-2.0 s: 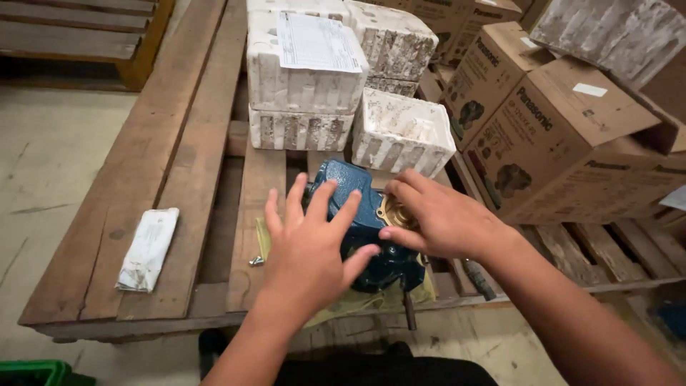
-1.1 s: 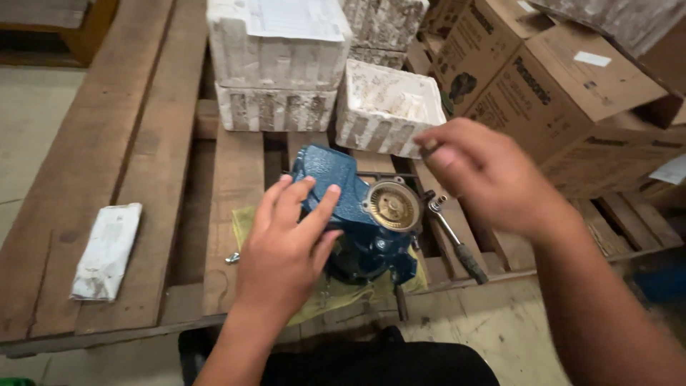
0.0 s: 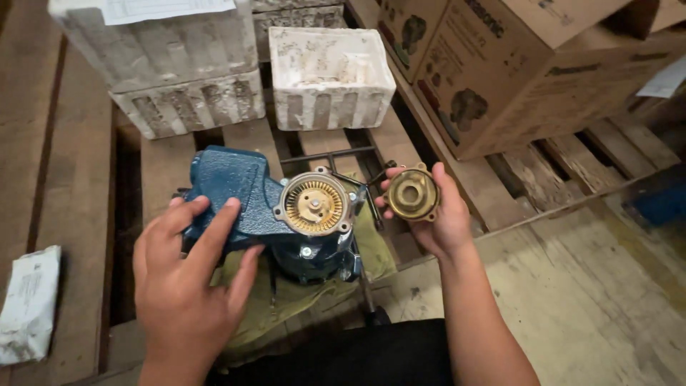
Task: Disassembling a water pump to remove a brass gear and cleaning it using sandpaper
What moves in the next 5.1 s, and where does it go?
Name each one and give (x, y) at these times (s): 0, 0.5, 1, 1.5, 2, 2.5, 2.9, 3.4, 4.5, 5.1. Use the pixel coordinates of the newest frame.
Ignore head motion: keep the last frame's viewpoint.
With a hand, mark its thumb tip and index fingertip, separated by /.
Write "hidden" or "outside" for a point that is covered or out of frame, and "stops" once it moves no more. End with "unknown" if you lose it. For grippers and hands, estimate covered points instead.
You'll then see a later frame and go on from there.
blue water pump: (273, 214) (280, 215) (273, 218) (260, 226) (271, 218) (270, 219) (269, 216) (262, 226) (302, 184) (264, 207)
round brass pump cover: (412, 194) (468, 179) (432, 196) (431, 199) stops
ratchet wrench with dark grip: (425, 211) (425, 211) (425, 211) (420, 222) (413, 235) (446, 210) (416, 149) hidden (407, 160) (407, 160)
left hand: (254, 243)/(233, 207) (253, 243)/(233, 206) (237, 246)/(164, 196) (224, 243)/(189, 216) (227, 242)/(189, 219) (222, 243)/(184, 221) (226, 243)/(186, 217) (224, 243)/(186, 219) (308, 245)/(352, 225) (251, 268)/(251, 177)
right hand: (436, 164)/(388, 175) (454, 174)/(466, 169) (437, 192)/(448, 171) (188, 168)/(226, 173) (408, 233)/(418, 218) (478, 227)/(472, 220) (431, 161)/(436, 161) (352, 128)/(361, 133) (397, 218)/(377, 186) (316, 163)/(302, 157)

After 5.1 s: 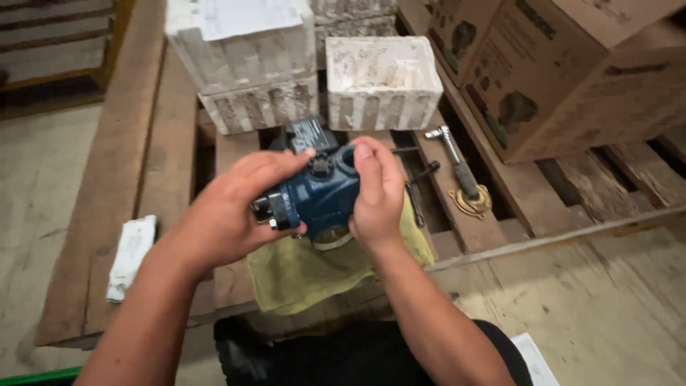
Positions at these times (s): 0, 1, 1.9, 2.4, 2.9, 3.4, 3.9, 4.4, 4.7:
blue water pump: (319, 182) (298, 188) (321, 176) (290, 186) (299, 182) (297, 181) (293, 189) (325, 187) (315, 180)
brass gear (impeller): (317, 180) (317, 180) (317, 180) (317, 180) (317, 180) (317, 180) (317, 180) (317, 180) (359, 161)
black-handled screwdriver: hidden hidden hidden outside (183, 340) (378, 192) (380, 192) (386, 200) (398, 195)
left hand: (306, 233)/(311, 156) (295, 229)/(250, 174) (300, 178)/(250, 140) (310, 231)/(267, 160) (314, 222)/(271, 165) (313, 218)/(289, 155) (256, 104)/(246, 86) (343, 97)/(301, 137) (318, 93)/(289, 125)
right hand: (364, 150)/(352, 146) (364, 190)/(345, 164) (332, 101)/(355, 129) outside/(119, 374) outside (434, 225)/(407, 181) (430, 202)/(409, 179) (440, 238)/(414, 194) (433, 248)/(424, 217)

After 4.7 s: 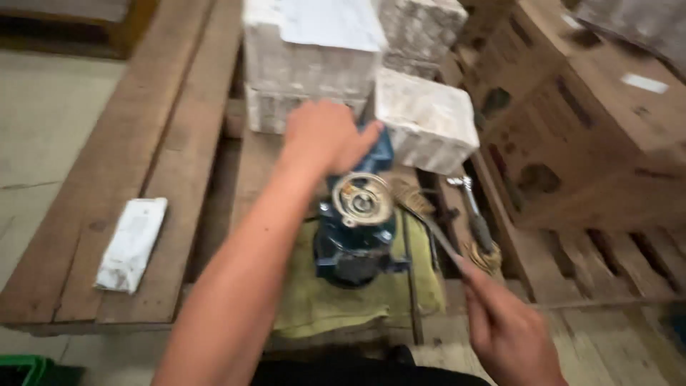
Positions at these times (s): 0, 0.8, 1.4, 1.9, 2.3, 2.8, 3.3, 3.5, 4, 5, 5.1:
black-handled screwdriver: (442, 238) (501, 261) (435, 293) (320, 321) (332, 324) (323, 333) (330, 326) (336, 328) (320, 325) (267, 264) (261, 270)
black Y-shaped socket wrench: (431, 223) (431, 223) (431, 223) (430, 222) (419, 192) (411, 209) stops
left hand: (386, 123)/(342, 143) (378, 124)/(367, 99) (446, 369)/(417, 315) (321, 385)/(327, 340) (324, 384)/(329, 341) outside/(318, 348) outside/(327, 343) (327, 383)/(333, 353) (307, 373)/(312, 344) (270, 327)/(255, 278) (273, 327)/(258, 285)
right hand: (463, 297)/(459, 265) (507, 287)/(492, 271) (460, 337)/(434, 305) (455, 236)/(430, 225) (421, 198)/(412, 190) (443, 205)/(432, 204) (449, 214)/(445, 218) (431, 228)/(429, 221) (420, 222)/(421, 225) (413, 232)/(406, 197) (422, 226)/(411, 198)

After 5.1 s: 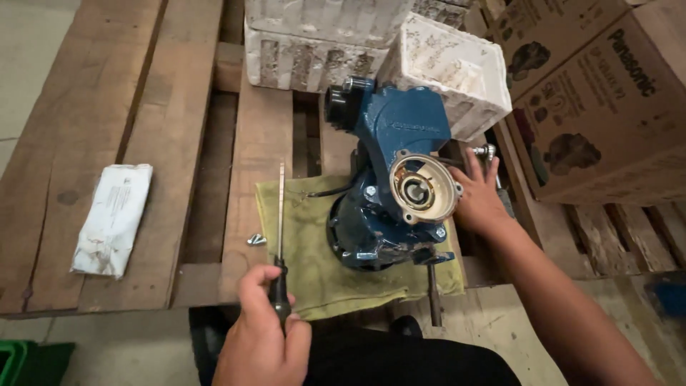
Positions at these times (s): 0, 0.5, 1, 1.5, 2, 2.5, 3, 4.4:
brass gear (impeller): hidden hidden (521, 262) (502, 322) (376, 252) (361, 254) (447, 263) (462, 203)
black-handled screwdriver: (280, 255) (256, 213) (268, 148) (267, 165) stops
dark blue sandpaper piece: hidden hidden hidden hidden hidden hidden (560, 278) (481, 183)
left hand: (296, 319)/(275, 270) (281, 273)/(266, 227) (278, 197)/(262, 160) (396, 301)/(380, 241) (370, 253)/(361, 237) (366, 270)/(344, 237) (460, 292)/(452, 248) (469, 215)/(460, 152)
right hand: (443, 201)/(433, 170) (468, 206)/(469, 206) (532, 270)/(511, 251) (528, 329)/(482, 310) outside unknown

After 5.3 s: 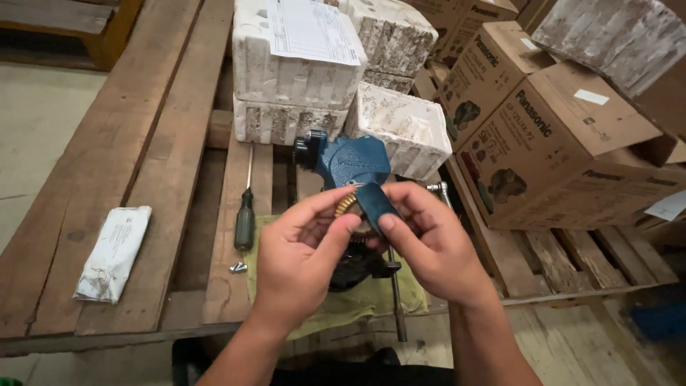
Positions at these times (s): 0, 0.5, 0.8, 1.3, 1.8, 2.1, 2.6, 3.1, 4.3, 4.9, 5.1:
brass gear (impeller): (357, 211) (367, 221) (366, 222) (357, 210) (360, 223) (365, 225) (365, 218) (360, 216) (361, 220) (369, 223) (361, 219)
dark blue sandpaper piece: (376, 206) (383, 190) (381, 192) (449, 181) (378, 205) (373, 198) (389, 200) (390, 211) (392, 206) (401, 195) (420, 196)
left hand: (356, 222)/(355, 191) (362, 228)/(360, 195) (361, 230)/(358, 196) (348, 217)/(345, 192) (363, 232)/(363, 204) (360, 225)/(357, 206) (365, 228)/(367, 201) (364, 224)/(369, 207) (363, 227)/(365, 212) (366, 231)/(368, 214) (358, 224)/(362, 206)
right hand: (383, 215)/(373, 206) (383, 196)/(384, 219) (380, 199)/(380, 220) (440, 199)/(432, 191) (384, 217)/(369, 219) (379, 208)/(374, 211) (390, 208)/(385, 217) (388, 218)/(381, 218) (390, 208)/(392, 228) (398, 204)/(406, 230) (419, 194)/(391, 202)

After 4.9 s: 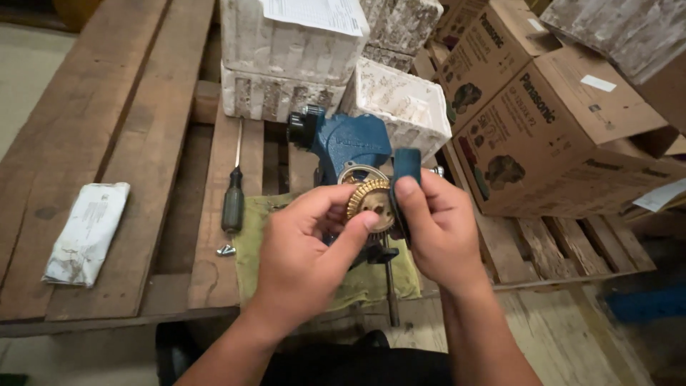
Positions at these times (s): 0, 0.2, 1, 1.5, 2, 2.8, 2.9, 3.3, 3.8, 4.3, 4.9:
brass gear (impeller): (372, 206) (364, 202) (366, 200) (374, 194) (383, 207) (383, 218) (381, 218) (374, 211) (375, 215) (380, 205) (391, 217)
dark blue sandpaper piece: (406, 177) (426, 178) (387, 198) (401, 198) (412, 193) (405, 193) (405, 195) (401, 195) (400, 211) (425, 197) (419, 203)
left hand: (369, 215)/(371, 196) (361, 207)/(365, 188) (370, 214)/(360, 188) (371, 209)/(372, 186) (380, 220)/(386, 209) (378, 226)/(383, 216) (374, 222)/(387, 217) (367, 218)/(374, 207) (372, 224)/(376, 211) (371, 215)/(360, 188) (388, 231)/(373, 194)
right hand: (402, 186)/(409, 215) (424, 176)/(393, 184) (392, 204)/(384, 202) (395, 206)/(394, 174) (409, 197)/(404, 207) (397, 205)/(402, 216) (397, 208)/(396, 210) (392, 207)/(391, 207) (391, 219)/(390, 215) (423, 197)/(398, 200) (413, 207)/(406, 209)

